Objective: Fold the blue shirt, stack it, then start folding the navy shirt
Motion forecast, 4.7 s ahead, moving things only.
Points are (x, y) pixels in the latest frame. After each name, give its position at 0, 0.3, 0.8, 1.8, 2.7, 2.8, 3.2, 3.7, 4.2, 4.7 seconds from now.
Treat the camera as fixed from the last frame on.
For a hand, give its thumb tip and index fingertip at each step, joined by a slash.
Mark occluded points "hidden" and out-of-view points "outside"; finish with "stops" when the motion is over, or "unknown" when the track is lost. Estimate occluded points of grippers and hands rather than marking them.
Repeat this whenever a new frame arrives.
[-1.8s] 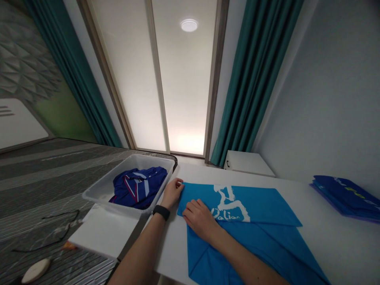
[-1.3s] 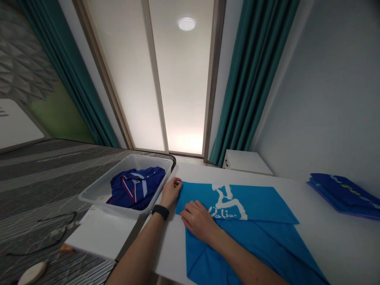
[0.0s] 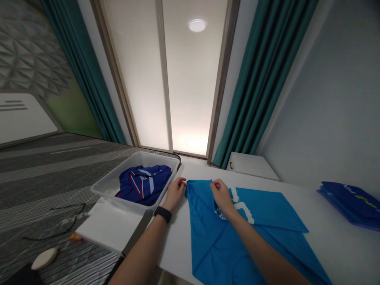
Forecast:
light blue printed T-shirt: (248, 232) (250, 232) (249, 231) (250, 229) (250, 229) (250, 229) (250, 229) (250, 225) stops
left hand: (184, 183)/(186, 181) (183, 183)/(186, 180) (188, 184)/(188, 181) (200, 200)/(198, 188) (220, 198)/(219, 186) (239, 207)/(238, 193) (300, 236)/(292, 212) (305, 235)/(300, 226) (279, 197)/(278, 201) (266, 185)/(265, 192)
right hand: (211, 183)/(212, 187) (196, 201)/(195, 202) (191, 217)/(189, 215) unknown

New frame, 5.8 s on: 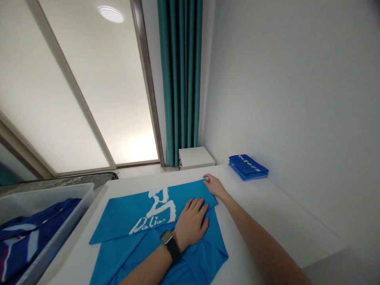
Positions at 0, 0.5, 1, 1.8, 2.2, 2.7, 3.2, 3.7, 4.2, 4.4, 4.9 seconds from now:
left hand: (208, 219)/(211, 206) (207, 218)/(206, 201) (189, 216)/(192, 203) (188, 216)/(191, 207) (188, 217)/(191, 205) (187, 219)/(188, 204) (142, 213)/(142, 198) (159, 209)/(159, 195) (167, 206)/(167, 193) (166, 204)/(165, 191) (160, 202)/(158, 191)
right hand: (205, 182)/(202, 178) (209, 189)/(206, 183) (212, 192)/(212, 195) (214, 195)/(210, 189) (214, 193)/(210, 187) (196, 199)/(197, 187) (195, 201)/(198, 187) (179, 203)/(179, 190) (169, 201)/(169, 190) (174, 198)/(175, 188) (189, 193)/(193, 183)

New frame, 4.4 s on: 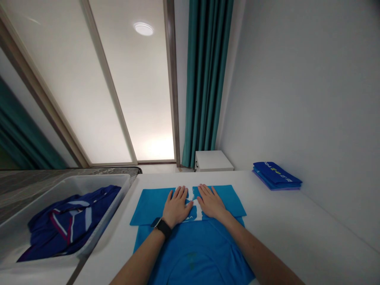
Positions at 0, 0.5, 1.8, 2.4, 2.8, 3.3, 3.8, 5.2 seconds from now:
light blue printed T-shirt: (191, 228) (191, 228) (191, 228) (191, 227) (191, 225) (191, 222) (192, 198) (195, 205)
left hand: (191, 202)/(189, 189) (186, 199)/(183, 188) (159, 197)/(162, 187) (159, 195)/(160, 190) (157, 195)/(157, 194) (151, 192)/(149, 192) (154, 171)/(155, 172) (140, 225)/(147, 221)
right hand: (198, 197)/(198, 187) (213, 194)/(215, 185) (220, 193)/(222, 185) (222, 189)/(218, 185) (223, 192)/(220, 188) (224, 189)/(227, 188) (224, 169)/(223, 169) (250, 214)/(243, 212)

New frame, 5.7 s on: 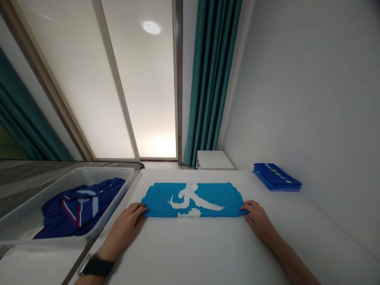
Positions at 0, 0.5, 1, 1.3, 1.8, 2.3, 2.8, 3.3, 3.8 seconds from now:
light blue printed T-shirt: (195, 200) (193, 200) (193, 200) (195, 201) (196, 200) (202, 203) (200, 207) stops
left hand: (143, 215)/(148, 211) (143, 215)/(148, 211) (149, 216)/(153, 207) (150, 217)/(156, 208) (154, 227)/(161, 214) (164, 240)/(172, 229) (168, 204)/(173, 199) (179, 194)/(180, 189) (167, 192)/(165, 191)
right hand: (247, 214)/(240, 211) (247, 214)/(241, 212) (232, 210)/(225, 206) (197, 201)/(197, 190) (192, 200)/(194, 189) (201, 202)/(200, 190) (211, 200)/(206, 190) (227, 193)/(223, 188) (235, 193)/(234, 193)

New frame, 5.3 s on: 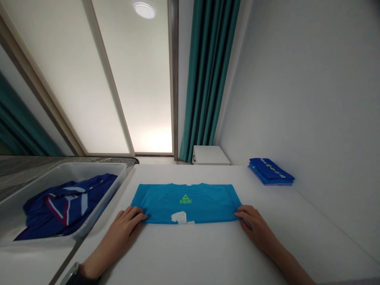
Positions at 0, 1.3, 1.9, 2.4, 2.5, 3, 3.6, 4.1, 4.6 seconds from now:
light blue printed T-shirt: (187, 203) (189, 207) (192, 208) (192, 208) (193, 208) (195, 206) stops
left hand: (142, 222)/(148, 219) (139, 210)/(143, 211) (133, 218)/(140, 221) (136, 218)/(137, 227) (138, 221)/(136, 229) (137, 220)/(136, 230) (138, 224)/(140, 219) (144, 197)/(149, 197) (154, 192)/(157, 190)
right hand: (243, 219)/(234, 217) (171, 216)/(164, 214) (172, 218)/(167, 204) (166, 202)/(161, 198) (162, 196)/(157, 193) (158, 190)/(158, 192) stops

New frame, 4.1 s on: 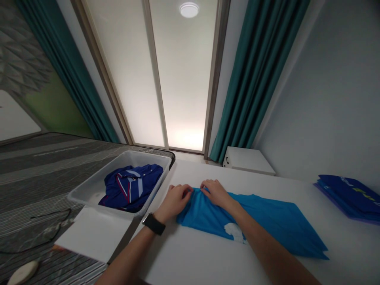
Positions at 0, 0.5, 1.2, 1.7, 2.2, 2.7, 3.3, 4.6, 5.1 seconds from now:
light blue printed T-shirt: (247, 219) (245, 218) (245, 218) (244, 218) (239, 216) (234, 215) (235, 213) (242, 216) (243, 218)
left hand: (189, 193)/(193, 193) (197, 190)/(199, 188) (195, 189)/(196, 188) (194, 198)/(196, 193) (191, 193)/(194, 192) (196, 192)/(192, 193) (194, 191)/(192, 194) (184, 203)/(185, 197) (179, 209)/(183, 207)
right hand: (202, 189)/(201, 190) (202, 189)/(201, 189) (199, 190)/(197, 190) (202, 186)/(199, 184) (240, 185)/(235, 184) (262, 197)/(261, 198) (262, 194)/(260, 196) (220, 215)/(211, 204) (190, 254)/(182, 225)

